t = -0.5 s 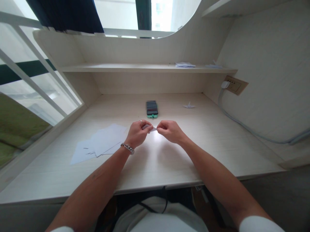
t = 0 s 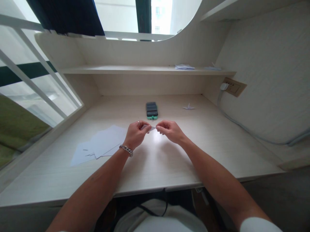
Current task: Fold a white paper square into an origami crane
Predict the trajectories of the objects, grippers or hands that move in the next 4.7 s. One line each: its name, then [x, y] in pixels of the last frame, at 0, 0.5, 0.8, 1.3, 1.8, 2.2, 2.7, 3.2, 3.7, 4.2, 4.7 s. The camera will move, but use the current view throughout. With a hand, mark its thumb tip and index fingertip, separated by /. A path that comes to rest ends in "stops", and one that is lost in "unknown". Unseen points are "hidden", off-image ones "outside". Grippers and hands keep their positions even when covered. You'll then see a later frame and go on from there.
partly folded white origami paper: [152, 128] [154, 137] [159, 134] [159, 133] [157, 131] [156, 133] [156, 132] [156, 126] [156, 125] [155, 126] [158, 128]
left hand: [152, 126]/[150, 128] [156, 132]/[155, 136] [154, 133]/[154, 137] [152, 134]/[153, 137] [158, 130]/[157, 132] [156, 132]/[155, 135] [158, 130]/[156, 132] [158, 131]/[157, 126] [155, 127]/[156, 129] [155, 126]/[154, 125] [158, 128]/[156, 129]
right hand: [158, 128]/[157, 129] [157, 131]/[158, 134] [161, 128]/[162, 130] [164, 126]/[165, 128] [160, 127]/[161, 129] [165, 131]/[163, 133] [158, 128]/[159, 130] [157, 127]/[155, 126] [156, 129]/[158, 123] [157, 125]/[156, 124] [160, 123]/[160, 126]

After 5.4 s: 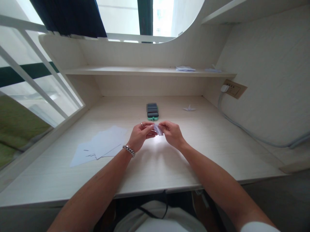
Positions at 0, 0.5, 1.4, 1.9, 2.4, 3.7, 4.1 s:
partly folded white origami paper: [158, 130] [158, 131] [157, 130] [156, 133] [154, 132] [156, 130] [151, 130]
left hand: [155, 126]/[154, 125] [157, 128]/[155, 127] [156, 134]/[157, 119] [159, 135]/[155, 129] [155, 129]/[153, 132] [158, 128]/[157, 128] [153, 128]/[152, 127]
right hand: [159, 126]/[157, 128] [158, 126]/[156, 126] [160, 125]/[159, 125] [159, 126]/[158, 129] [158, 129]/[155, 127] [159, 126]/[158, 126] [153, 131]/[156, 126]

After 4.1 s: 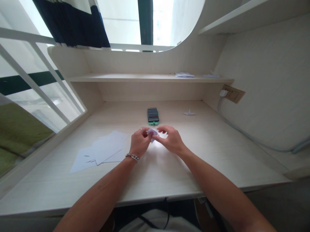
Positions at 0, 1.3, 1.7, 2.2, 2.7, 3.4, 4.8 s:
partly folded white origami paper: [153, 135] [155, 138] [155, 138] [155, 138] [156, 139] [157, 136] [160, 141]
left hand: [155, 133]/[153, 132] [158, 135]/[158, 131] [157, 138]/[159, 131] [157, 138]/[160, 131] [157, 138]/[160, 131] [160, 138]/[159, 129] [160, 140]/[157, 146]

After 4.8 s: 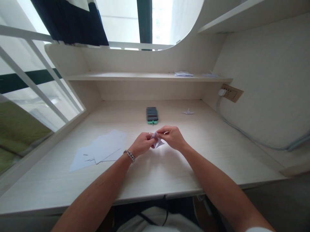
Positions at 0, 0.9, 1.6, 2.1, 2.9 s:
partly folded white origami paper: [158, 140] [158, 140] [159, 142] [159, 140] [153, 134]
left hand: [158, 139]/[155, 145] [160, 134]/[156, 143] [157, 137]/[157, 137] [161, 140]/[160, 136] [156, 134]/[155, 129]

